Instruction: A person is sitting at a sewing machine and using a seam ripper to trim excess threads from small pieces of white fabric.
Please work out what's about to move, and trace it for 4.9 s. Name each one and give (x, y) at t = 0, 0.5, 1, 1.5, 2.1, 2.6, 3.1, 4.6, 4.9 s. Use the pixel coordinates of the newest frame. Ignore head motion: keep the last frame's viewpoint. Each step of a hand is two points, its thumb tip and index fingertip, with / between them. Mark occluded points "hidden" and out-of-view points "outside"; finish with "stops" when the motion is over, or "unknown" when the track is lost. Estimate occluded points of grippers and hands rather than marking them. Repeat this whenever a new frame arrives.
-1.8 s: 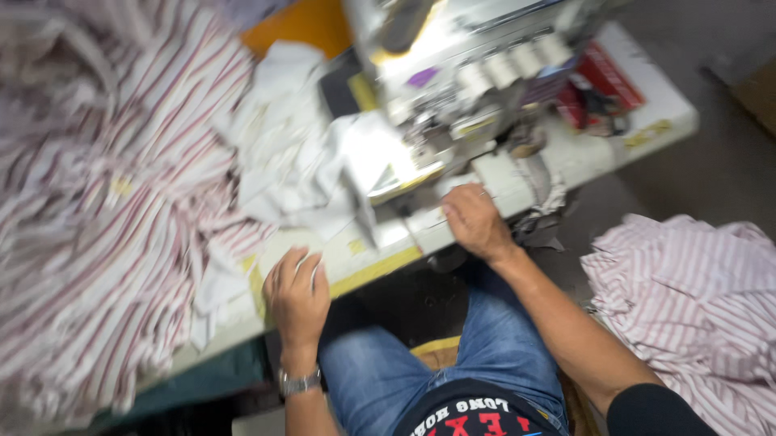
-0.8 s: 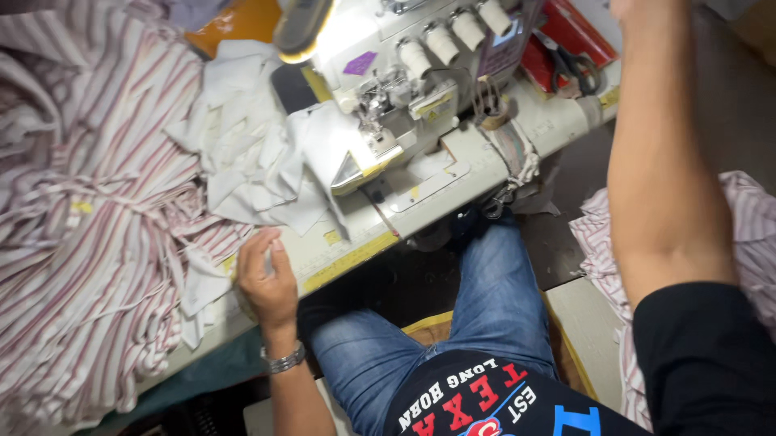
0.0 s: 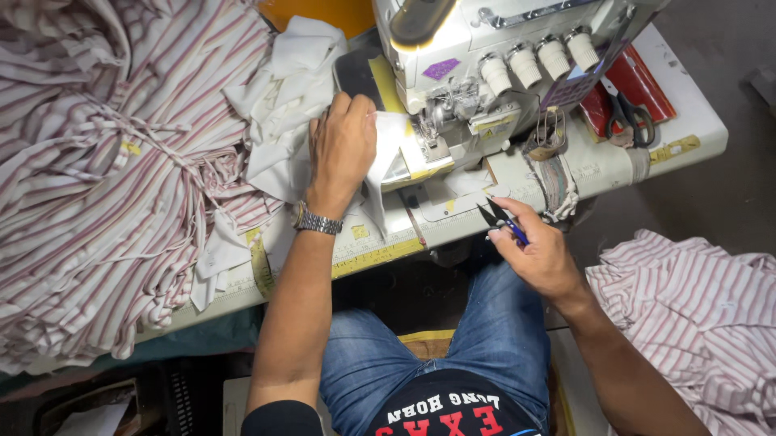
thread snips: (504, 220) (425, 140) (420, 129) (402, 276) (339, 278) (345, 259) (356, 234) (361, 236) (362, 246)
pile of chained white fabric pieces: (297, 109) (293, 113) (291, 119) (304, 159) (304, 173) (300, 167) (296, 160) (303, 167) (296, 170)
bunch of white fabric pieces: hidden hidden hidden (332, 291) (321, 298) (329, 297) (326, 267) (330, 265) (343, 311)
left hand: (372, 122)/(371, 124) (364, 160)/(365, 155) (373, 194)/(379, 192) (310, 313)/(300, 312) (332, 296)/(306, 264) (332, 298)/(330, 288) (329, 268)/(321, 259) (341, 263)/(325, 238) (361, 313)/(347, 294)
right hand: (497, 240)/(499, 206) (432, 162)/(426, 139) (432, 154)/(420, 127) (406, 294)/(398, 274) (346, 291)/(340, 277) (357, 266)/(347, 253) (363, 248)/(355, 238) (368, 249)/(359, 239) (364, 256)/(358, 242)

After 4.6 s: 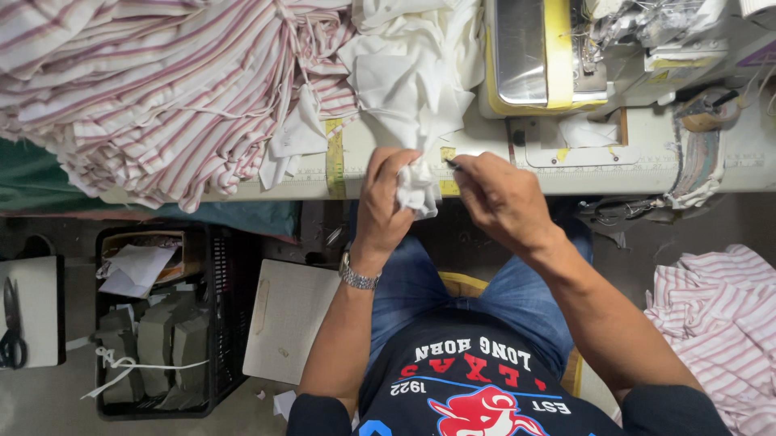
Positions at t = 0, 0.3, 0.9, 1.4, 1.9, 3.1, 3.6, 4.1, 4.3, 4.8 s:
thread snips: (457, 167) (454, 179) (462, 161) (450, 170) (499, 183) (433, 173) (466, 136) (429, 133) (451, 119) (407, 210)
pile of chained white fabric pieces: (412, 67) (408, 68) (411, 69) (414, 71) (414, 71) (415, 69) (414, 50) (409, 47) (414, 30) (407, 82)
bunch of white fabric pieces: (417, 190) (418, 243) (408, 215) (370, 288) (305, 323) (290, 325) stops
bunch of white fabric pieces: hidden hidden hidden hidden hidden (403, 206) (410, 160) (403, 174) (416, 125) (370, 268)
left hand: (426, 191)/(419, 159) (437, 250)/(428, 227) (420, 217)/(416, 196) (365, 290)/(367, 278) (329, 315)/(307, 291) (408, 236)/(403, 232) (400, 157)/(412, 138) (420, 157)/(399, 89) (417, 131)/(413, 93) (368, 259)/(363, 251)
right hand: (460, 184)/(454, 170) (452, 190)/(451, 174) (463, 178)/(462, 163) (455, 185)/(453, 172) (496, 192)/(498, 179) (433, 190)/(434, 172) (457, 156)/(461, 142) (426, 145)/(427, 134) (452, 134)/(445, 127) (418, 229)/(418, 212)

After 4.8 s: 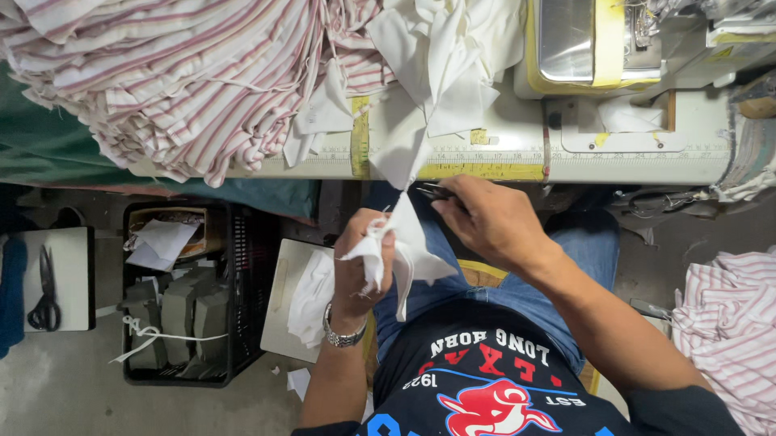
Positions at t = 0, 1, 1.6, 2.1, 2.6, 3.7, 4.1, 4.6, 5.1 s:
thread snips: (434, 191) (454, 178) (469, 115) (504, 118) (440, 150) (532, 128) (543, 139) (462, 188) (505, 161)
pile of chained white fabric pieces: (443, 55) (446, 50) (448, 21) (451, 23) (445, 43) (457, 29) (457, 29) (442, 71) (439, 66)
bunch of white fabric pieces: (394, 248) (430, 197) (429, 183) (410, 172) (413, 233) (319, 299) stops
bunch of white fabric pieces: hidden hidden hidden hidden hidden hidden hidden (435, 240) (427, 202)
left hand: (392, 239)/(388, 231) (449, 190)/(447, 174) (431, 169)/(431, 140) (418, 160)/(423, 131) (415, 229)/(412, 222) (410, 214)/(408, 195) (467, 129)/(467, 129) (442, 226)/(438, 206) (439, 202)/(434, 194)
right hand: (444, 211)/(445, 194) (457, 190)/(455, 180) (467, 127)/(470, 117) (495, 133)/(499, 122) (448, 162)/(446, 157) (518, 144)/(524, 125) (526, 153)/(532, 136) (459, 208)/(458, 188) (498, 178)/(501, 161)

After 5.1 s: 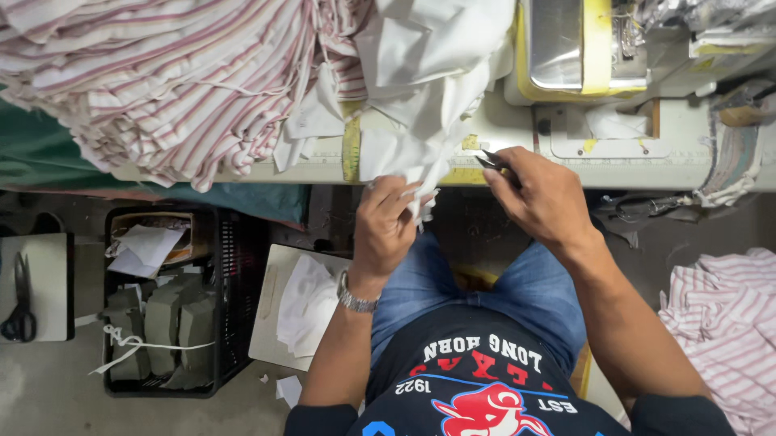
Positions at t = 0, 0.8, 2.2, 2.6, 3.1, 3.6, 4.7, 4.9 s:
thread snips: (495, 163) (520, 155) (498, 199) (486, 191) (482, 202) (405, 231) (440, 233) (450, 210)
pile of chained white fabric pieces: (430, 67) (442, 58) (426, 103) (426, 103) (422, 101) (416, 112) (425, 110) (425, 109)
bunch of white fabric pieces: (418, 203) (411, 198) (315, 304) stops
bunch of white fabric pieces: hidden hidden hidden hidden (347, 220) (373, 249) (414, 232) (417, 238)
left hand: (429, 203)/(425, 196) (400, 195)/(398, 190) (346, 288)/(327, 270) (427, 190)/(407, 168) (347, 263)/(315, 241) (381, 281)/(373, 262) (420, 231)/(427, 222) (423, 237)/(430, 232)
right hand: (488, 180)/(491, 164) (509, 166)/(506, 163) (491, 211)/(496, 200) (481, 208)/(478, 200) (477, 218)/(476, 210) (408, 250)/(409, 237) (443, 245)/(439, 234) (451, 225)/(453, 213)

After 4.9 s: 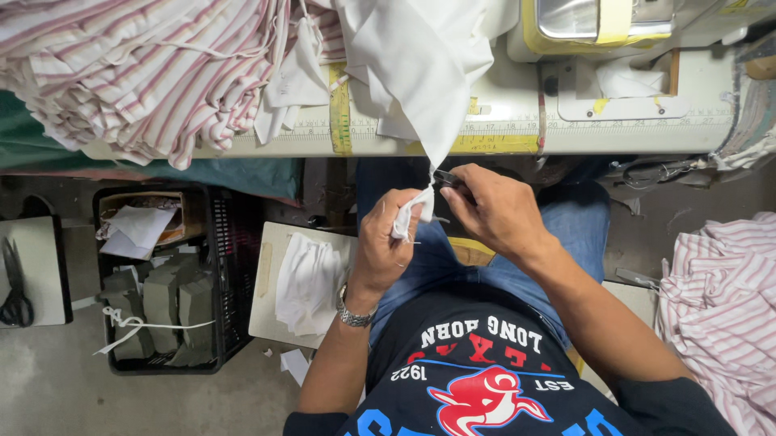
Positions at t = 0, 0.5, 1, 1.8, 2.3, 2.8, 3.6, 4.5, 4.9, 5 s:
thread snips: (449, 180) (455, 180) (417, 184) (470, 153) (447, 179) (447, 155) (428, 189) (405, 231) (402, 224) (397, 221)
pile of chained white fabric pieces: (418, 63) (429, 43) (418, 55) (416, 45) (416, 43) (419, 54) (404, 63) (400, 97) stops
bunch of white fabric pieces: (413, 212) (433, 173) (389, 239) (411, 191) (423, 194) (429, 211) (399, 209) (389, 254) (379, 266) (382, 272)
left hand: (420, 211)/(427, 206) (431, 168)/(436, 146) (382, 248)/(370, 251) (415, 196)/(418, 172) (420, 194)/(422, 148) (442, 230)/(440, 203) (398, 225)/(403, 205) (401, 261)/(391, 244) (394, 284)/(385, 265) (395, 278)/(387, 258)
right hand: (450, 197)/(453, 184) (464, 194)/(456, 185) (430, 203)/(432, 187) (468, 172)/(470, 158) (445, 191)/(445, 180) (450, 174)/(450, 155) (430, 203)/(427, 192) (413, 240)/(408, 233) (410, 236)/(408, 224) (403, 237)/(403, 224)

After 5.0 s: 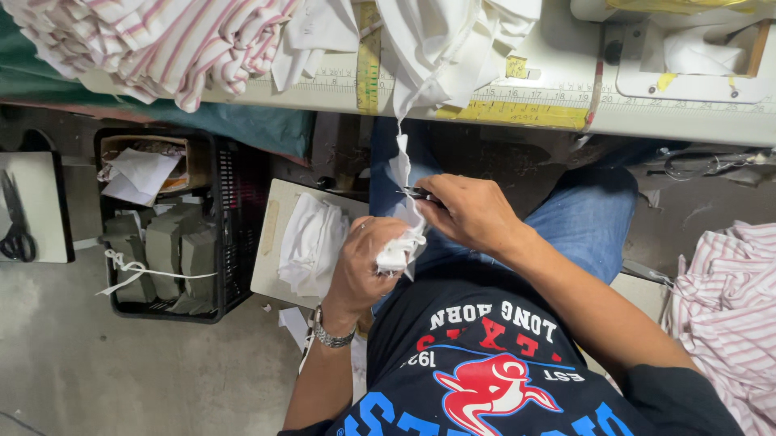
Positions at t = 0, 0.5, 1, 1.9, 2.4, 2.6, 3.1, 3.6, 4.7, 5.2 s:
thread snips: (417, 193) (445, 146) (455, 134) (489, 148) (473, 154) (455, 164) (458, 164) (478, 125) (442, 145) (470, 139)
pile of chained white fabric pieces: (451, 48) (446, 40) (450, 35) (450, 35) (474, 10) (471, 12) (467, 19) (459, 10) (457, 14) (481, 4)
bunch of white fabric pieces: (400, 246) (403, 196) (348, 242) (312, 251) stops
bunch of white fabric pieces: hidden hidden hidden hidden (439, 207) (438, 190) (435, 192) (421, 146) (433, 205) (417, 147)
left hand: (412, 253)/(406, 231) (408, 211)/(405, 192) (331, 260)/(321, 240) (413, 157)/(390, 128) (439, 187)/(438, 179) (438, 198)/(436, 190) (443, 208)/(435, 198) (420, 160)/(426, 150) (420, 206)/(428, 178) (409, 191)/(421, 172)
right hand: (422, 209)/(423, 196) (453, 167)/(452, 157) (460, 154)/(464, 141) (490, 169)/(483, 146) (482, 173)/(483, 147) (455, 182)/(455, 160) (454, 182)/(454, 158) (477, 150)/(479, 133) (445, 162)/(446, 146) (476, 161)/(475, 147)

